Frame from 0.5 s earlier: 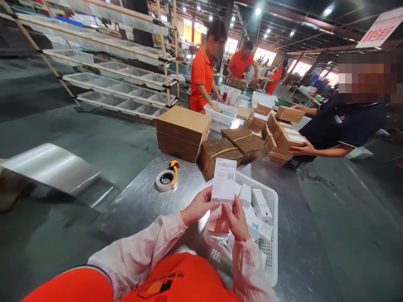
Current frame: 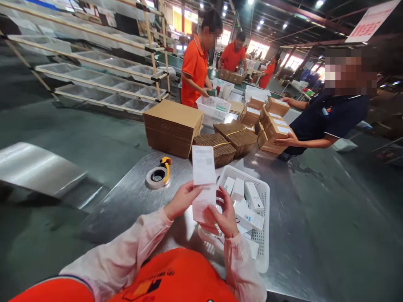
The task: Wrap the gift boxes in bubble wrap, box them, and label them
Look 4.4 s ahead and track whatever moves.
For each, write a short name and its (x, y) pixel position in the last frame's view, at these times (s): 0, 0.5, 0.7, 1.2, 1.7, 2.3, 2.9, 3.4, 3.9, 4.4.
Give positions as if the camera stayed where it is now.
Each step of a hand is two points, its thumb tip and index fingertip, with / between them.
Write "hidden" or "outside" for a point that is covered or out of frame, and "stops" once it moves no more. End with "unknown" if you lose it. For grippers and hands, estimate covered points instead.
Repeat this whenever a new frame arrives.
strip of printed shipping labels: (204, 185) (182, 178) (183, 194) stops
white gift box with blue sticker: (249, 217) (249, 217) (249, 217) (249, 217) (240, 209) stops
right hand: (209, 205)/(217, 187) (190, 220)/(189, 210) (229, 205)/(230, 199) (227, 208)/(230, 202) (242, 216)/(251, 206) stops

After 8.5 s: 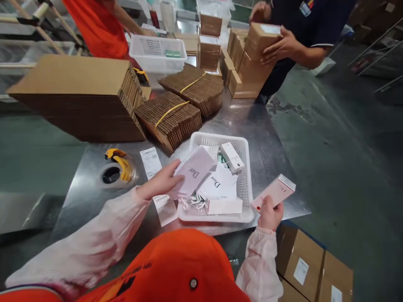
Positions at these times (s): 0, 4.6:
pink Dior gift box: (274, 194) (211, 150)
bunch of white Dior paper bags: (194, 172) outside
left hand: (183, 175)/(184, 170) (20, 177)/(26, 158)
right hand: (268, 194)/(270, 196) (224, 162)/(229, 157)

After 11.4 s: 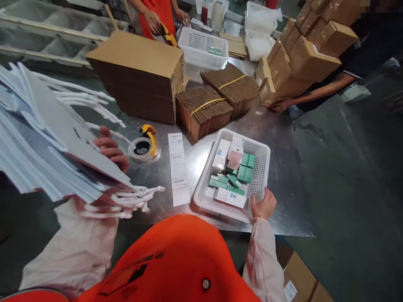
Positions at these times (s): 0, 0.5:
right hand: (253, 194)/(263, 187) (234, 205)/(233, 195)

